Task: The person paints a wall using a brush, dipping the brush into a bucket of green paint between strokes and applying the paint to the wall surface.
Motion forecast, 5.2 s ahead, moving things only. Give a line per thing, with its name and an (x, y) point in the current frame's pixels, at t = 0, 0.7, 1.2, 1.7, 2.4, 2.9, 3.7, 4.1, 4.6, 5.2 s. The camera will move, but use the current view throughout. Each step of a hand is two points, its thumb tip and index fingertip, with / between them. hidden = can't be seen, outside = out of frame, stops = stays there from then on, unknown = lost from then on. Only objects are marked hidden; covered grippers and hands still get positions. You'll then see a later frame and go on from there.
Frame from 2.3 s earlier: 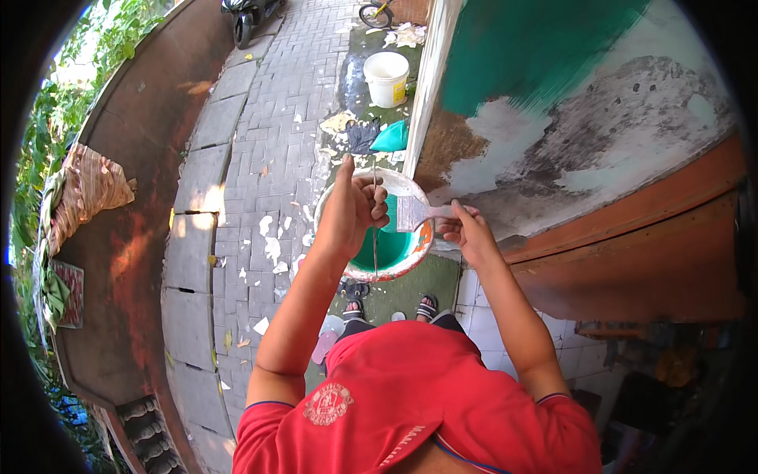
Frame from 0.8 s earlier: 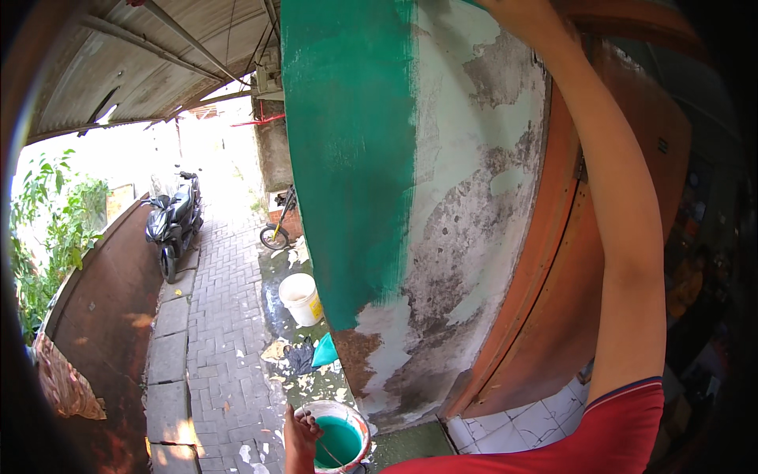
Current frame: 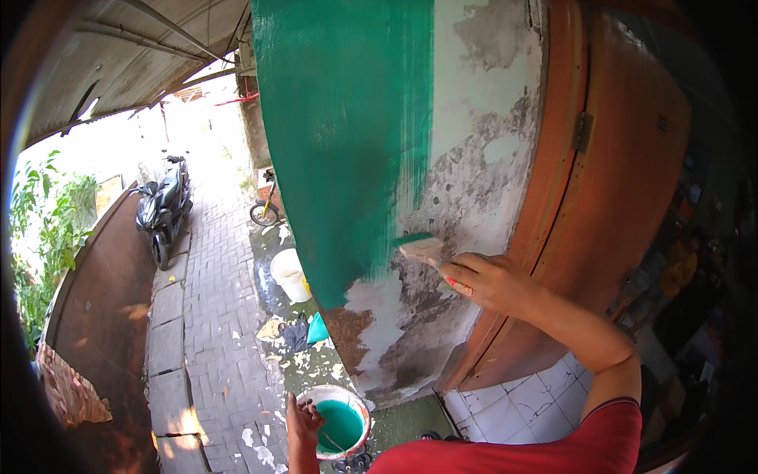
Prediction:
paint brush: (431, 256) (424, 251) (418, 248) (417, 219) (440, 129) (458, 44) (471, 168) (475, 59) outside (461, 244)
bucket of green paint: (332, 423) (340, 433) (338, 429) (345, 431) (345, 433) (341, 432) (347, 430) (348, 431) (351, 439) (363, 419)
left hand: (288, 394)/(308, 402) (298, 406)/(315, 414) (300, 402)/(316, 410) (306, 406)/(321, 414) (309, 408)/(323, 416) (305, 407)/(319, 415) (310, 405)/(322, 413) (310, 413)/(323, 419) (305, 429)/(324, 427) (320, 408)/(333, 410)
right hand: (453, 282)/(441, 262) outside (440, 289)/(432, 265) (431, 241)/(415, 222) outside (500, 74)/(481, 45) (505, 193)/(488, 173) (505, 53)/(489, 37) outside (485, 264)/(476, 244)

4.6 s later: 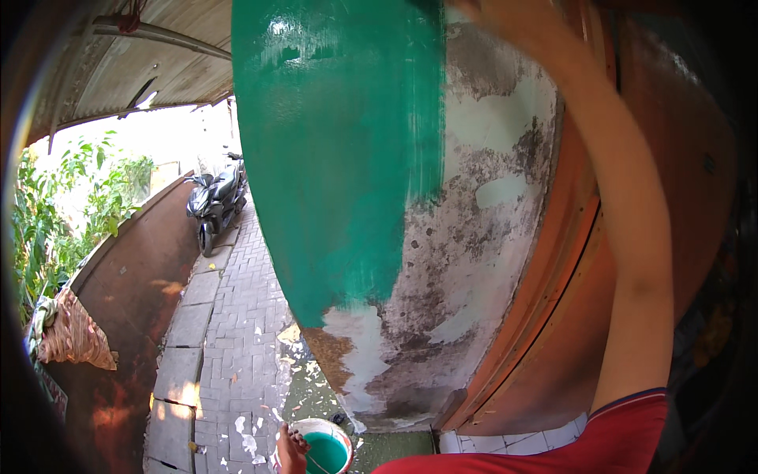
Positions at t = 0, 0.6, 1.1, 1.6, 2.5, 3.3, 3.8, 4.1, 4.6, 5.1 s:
paint brush: (450, 4) (422, 297) (337, 404) (341, 416) (339, 402) (456, 228) outside outside (488, 162) (482, 2)
bucket of green paint: (317, 449) (327, 435) (323, 421) (319, 418) (306, 417) (303, 426) (303, 421) (302, 422) (302, 423) (303, 428)
left hand: (278, 427)/(298, 430) (291, 412)/(303, 417) (282, 390)/(311, 400) (281, 384)/(312, 392) (258, 384)/(292, 389) (253, 388)/(280, 398) (253, 389)/(282, 397) (251, 388)/(280, 397) (255, 389)/(282, 399) (253, 397)/(280, 406)
right hand: outside (446, 323)/(435, 300) (337, 394)/(347, 395) (328, 402)/(333, 400) (364, 385)/(363, 392) (498, 226)/(490, 220) outside outside (511, 194)/(507, 165) outside

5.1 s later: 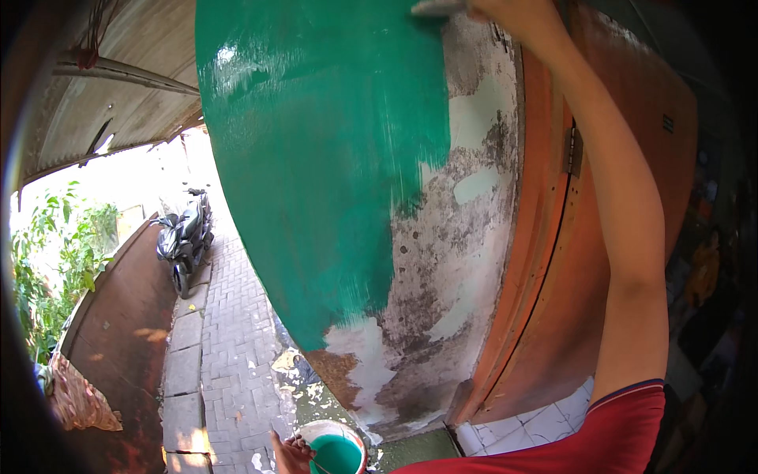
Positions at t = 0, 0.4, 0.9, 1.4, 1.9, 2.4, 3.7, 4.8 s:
paint brush: (450, 7) (467, 15) (496, 182) (506, 147) (514, 113) (452, 123) (500, 42) (531, 56)
bucket of green paint: (328, 450) (329, 452) (327, 444) (339, 450) (331, 445) (335, 445) (332, 443) (339, 440)
left hand: (271, 430)/(299, 434) (273, 431)/(300, 437) (275, 423)/(301, 430) (282, 430)/(307, 438) (281, 430)/(302, 436) (290, 430)/(305, 433) (284, 428)/(299, 435) (296, 421)/(305, 432)
right hand: outside (490, 22)/(490, 16) (520, 192)/(511, 183) outside (536, 125)/(531, 115) (492, 130)/(473, 123) (504, 69)/(507, 50) (548, 72)/(542, 60)

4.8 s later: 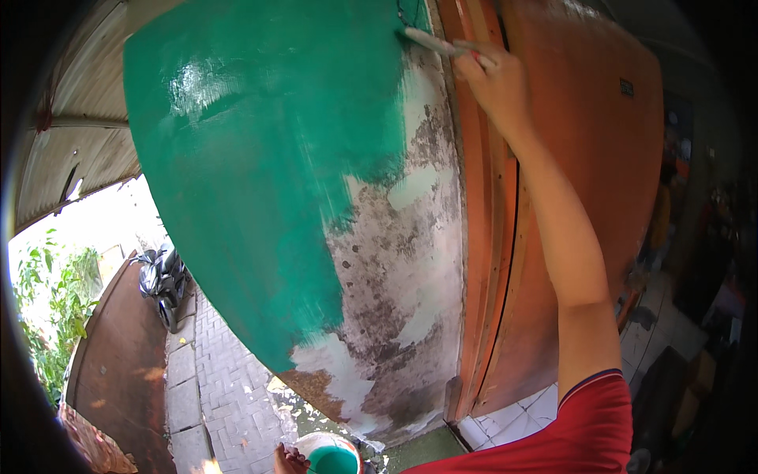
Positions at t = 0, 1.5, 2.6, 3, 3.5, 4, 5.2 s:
paint brush: (443, 46) (450, 128) hidden hidden (454, 57) (469, 139) (464, 173)
bucket of green paint: (326, 456) (339, 464) stops
left hand: (281, 443)/(291, 452) (293, 446)/(304, 453) stops
right hand: (462, 60)/(457, 47) (468, 149)/(457, 129) outside outside (466, 57)/(470, 58) (482, 147)/(484, 138) (488, 185)/(484, 164)

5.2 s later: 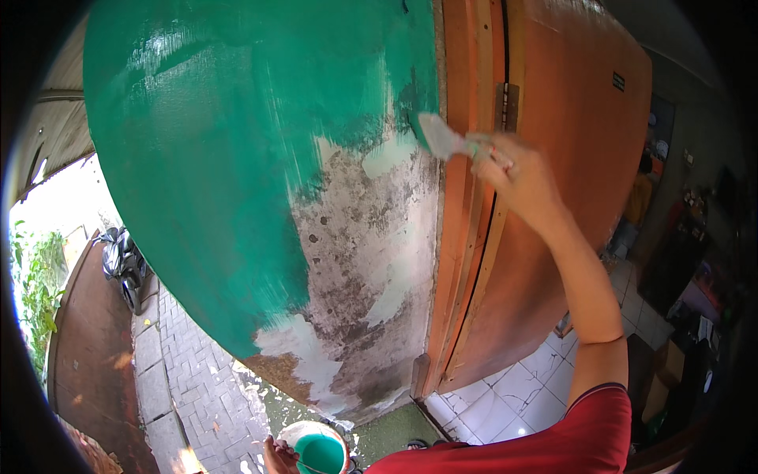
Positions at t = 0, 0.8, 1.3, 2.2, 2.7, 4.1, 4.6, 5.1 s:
paint brush: (451, 142) (446, 212) (453, 125) (445, 273) (455, 89) (380, 411) (376, 404) (377, 400)
bucket of green paint: (313, 450) (318, 454) (317, 455) (322, 450) (322, 463) (368, 421) (363, 422) (356, 420)
left hand: (268, 436)/(278, 442) (274, 436)/(284, 441) (273, 440)/(283, 444) (281, 432)/(290, 441) (288, 441)/(297, 450) (334, 392)/(353, 403) (330, 391)/(352, 401) (320, 388)/(341, 399)
right hand: (478, 157)/(474, 134) (473, 248)/(463, 218) (490, 138)/(479, 123) (481, 282)/(456, 267) (492, 128)/(480, 108) (371, 397)/(378, 396) (373, 393)/(383, 395) (376, 389)/(386, 391)

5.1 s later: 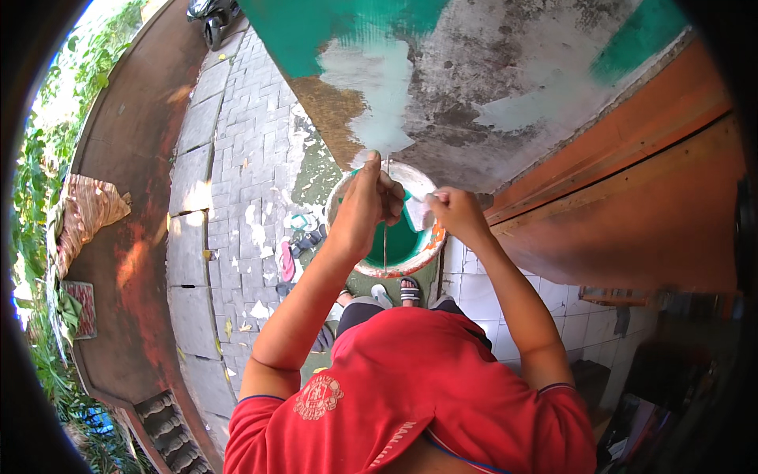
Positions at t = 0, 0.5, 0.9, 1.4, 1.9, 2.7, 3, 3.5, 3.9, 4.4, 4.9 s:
paint brush: (422, 210) (419, 206) (431, 215) (418, 225) (454, 197) hidden (683, 79) (624, 126) hidden hidden (636, 60)
bucket of green paint: (386, 222) (387, 224) (367, 222) (352, 235) (375, 231) (340, 246) (341, 244) (348, 239) (341, 246) stops
left hand: (370, 156)/(387, 184) (369, 159)/(387, 187) (373, 154)/(393, 183) (359, 165)/(379, 193) (337, 171)/(349, 192) (303, 192)/(312, 212) (301, 193)/(309, 211) (309, 188)/(316, 205) (304, 200)/(310, 216) stops
right hand: (430, 197)/(437, 206) (434, 190)/(437, 202) (464, 207)/(450, 213) (447, 220)/(439, 220) (494, 211)/(482, 203) unknown

